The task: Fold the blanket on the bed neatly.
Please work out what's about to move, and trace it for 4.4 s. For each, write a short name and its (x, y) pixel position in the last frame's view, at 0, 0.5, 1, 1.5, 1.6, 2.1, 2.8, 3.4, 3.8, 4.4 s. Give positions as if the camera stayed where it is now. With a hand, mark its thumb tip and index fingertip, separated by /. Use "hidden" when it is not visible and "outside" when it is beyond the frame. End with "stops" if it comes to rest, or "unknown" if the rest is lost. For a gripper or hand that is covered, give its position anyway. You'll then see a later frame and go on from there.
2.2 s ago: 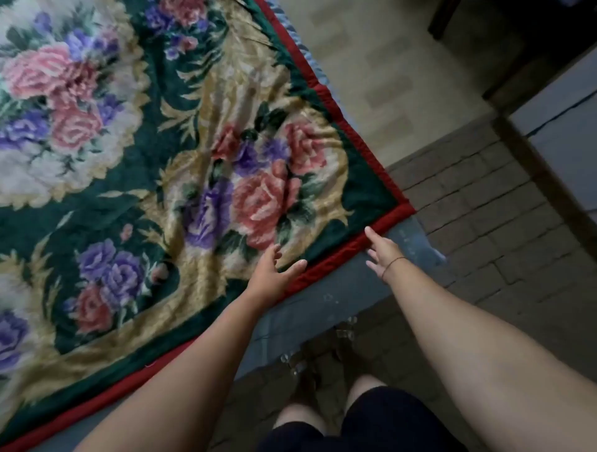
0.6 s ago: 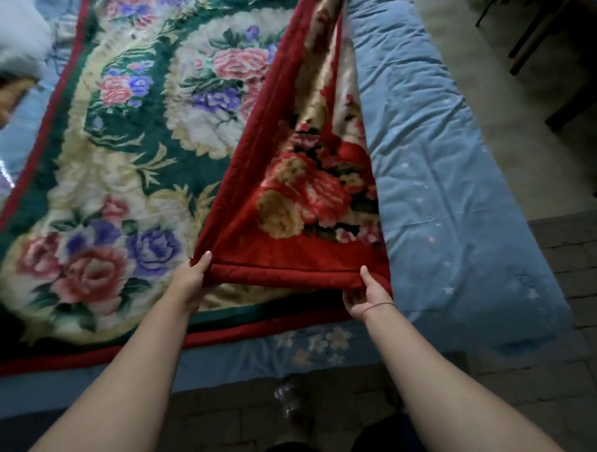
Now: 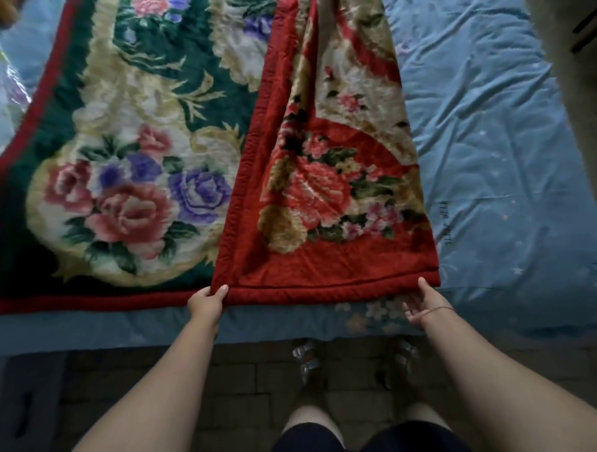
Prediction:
floral blanket with red border: (229, 130) (255, 113) outside stops
left hand: (228, 288)/(223, 289) (284, 239)/(259, 230) (595, 246)/(564, 198) outside outside outside outside outside outside outside
right hand: (414, 276)/(409, 282) (424, 265)/(440, 277) outside outside outside outside outside outside outside outside

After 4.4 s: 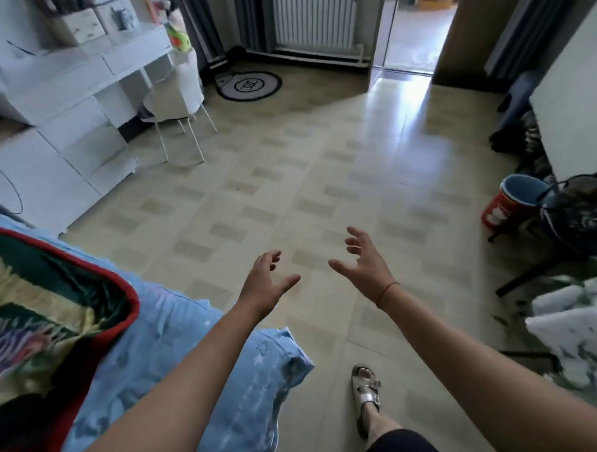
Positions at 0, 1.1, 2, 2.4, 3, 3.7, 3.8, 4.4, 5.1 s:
floral blanket with red border: (47, 336) (47, 336) (47, 336) outside outside outside outside outside outside
left hand: (298, 274)/(281, 250) (100, 195)/(81, 204) (25, 378)/(66, 381) (27, 399)/(34, 375) outside (22, 304)/(50, 311) (57, 299)/(82, 309) (90, 291)/(107, 292) (122, 291)/(138, 296)
right hand: (328, 262)/(346, 229) (95, 169)/(85, 155) outside (4, 331)/outside outside outside outside (3, 256)/(14, 255) (34, 248)/(42, 246)

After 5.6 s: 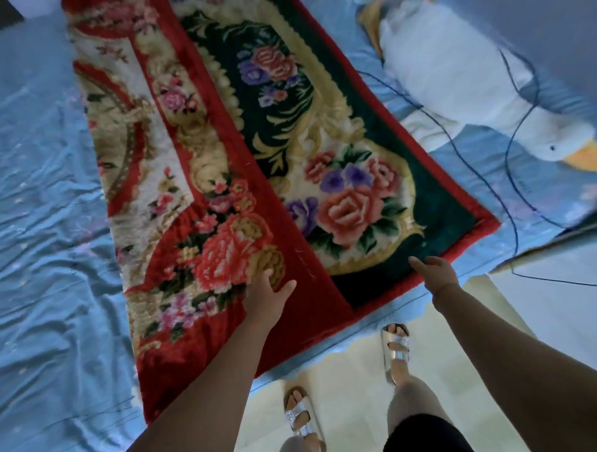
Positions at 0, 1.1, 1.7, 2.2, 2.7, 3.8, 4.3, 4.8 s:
floral blanket with red border: (247, 168) (298, 140) (231, 178) (184, 233) (182, 242) (162, 30) stops
left hand: (293, 279)/(271, 270) (429, 182)/(426, 198) (235, 270)/(227, 271) (162, 409)/(160, 417) (162, 398)/(161, 412) (125, 394)/(91, 394) outside outside
right hand: (407, 257)/(421, 267) (426, 225)/(425, 224) (359, 261)/(355, 278) (312, 325)/(330, 343) (325, 300)/(335, 296) (195, 330)/(225, 287) outside outside

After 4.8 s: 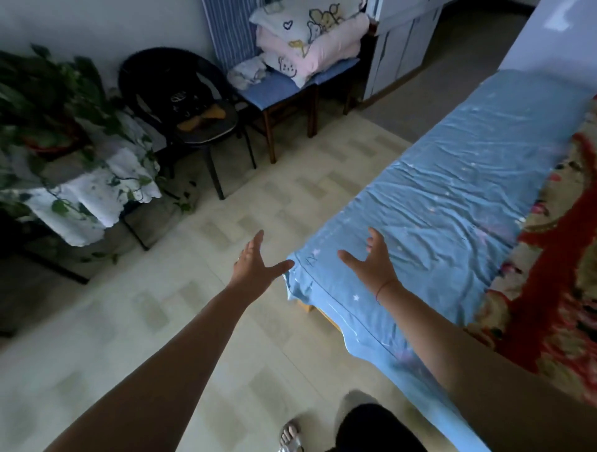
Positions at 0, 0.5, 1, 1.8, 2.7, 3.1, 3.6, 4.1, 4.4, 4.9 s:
left hand: (290, 262)/(260, 230) (253, 153)/(236, 137) (252, 81)/(242, 72) (362, 35)/(359, 31) (464, 2)/outside outside outside outside outside outside
right hand: (338, 253)/(368, 230) (289, 151)/(314, 144) (285, 84)/(307, 82) (384, 41)/(400, 42) (480, 14)/(492, 19) (514, 1)/(525, 7) (559, 3)/(567, 12) outside outside outside

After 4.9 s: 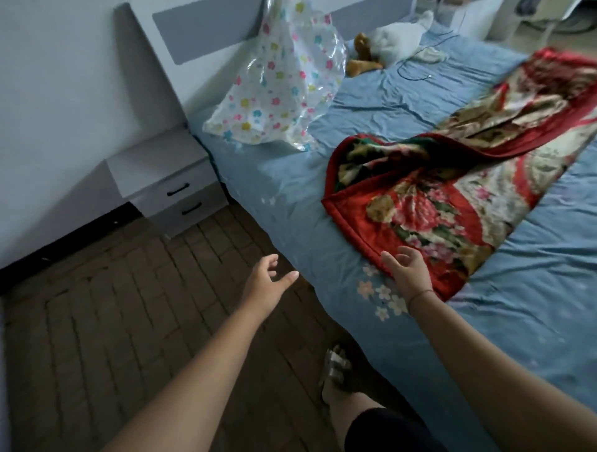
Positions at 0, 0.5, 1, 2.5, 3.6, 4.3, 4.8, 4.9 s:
floral blanket with red border: (485, 168) (485, 168) (485, 168) (443, 103) (465, 149) (448, 143) (439, 149) (438, 145)
left hand: (295, 269)/(277, 253) (320, 171)/(311, 164) (335, 129)/(329, 129) (394, 182)/(407, 184) (351, 203)/(337, 200) (328, 201)/(318, 201) (328, 196)/(323, 200) (327, 192)/(324, 198)
right hand: (380, 250)/(396, 247) (375, 167)/(388, 172) (377, 140)/(389, 149) (427, 171)/(421, 181) (445, 296)/(448, 303) (422, 288)/(417, 290) (416, 275)/(417, 288) (413, 269)/(414, 281)

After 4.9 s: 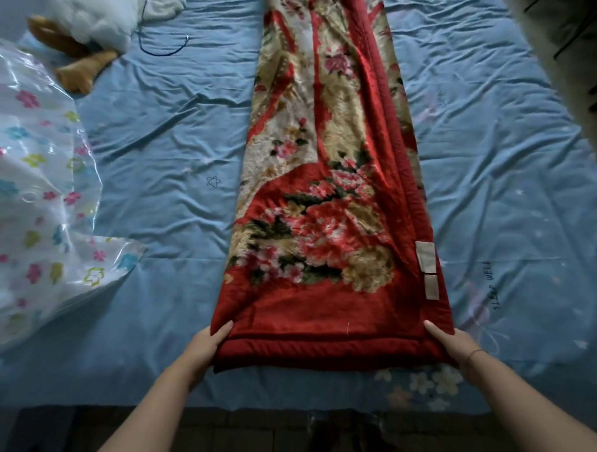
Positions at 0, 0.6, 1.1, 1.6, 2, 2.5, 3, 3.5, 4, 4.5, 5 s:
floral blanket with red border: (331, 158) (352, 179) (414, 352) (434, 343) (373, 176) (352, 172) (366, 182) (360, 193) (360, 192) (388, 217) (440, 381)
left hand: (235, 321)/(234, 325) (232, 374)/(231, 370) outside outside (232, 196)/(245, 202) (285, 301)/(272, 305) (274, 287)/(258, 285) (251, 309)/(255, 330) (268, 333)/(268, 336) (265, 355)/(264, 355) outside
right hand: (421, 323)/(425, 326) (515, 390)/(501, 369) outside outside (542, 178)/(528, 191) (467, 302)/(474, 300) (488, 280)/(495, 281) (467, 302)/(471, 311) (475, 319)/(474, 333) (520, 344)/(509, 345) outside

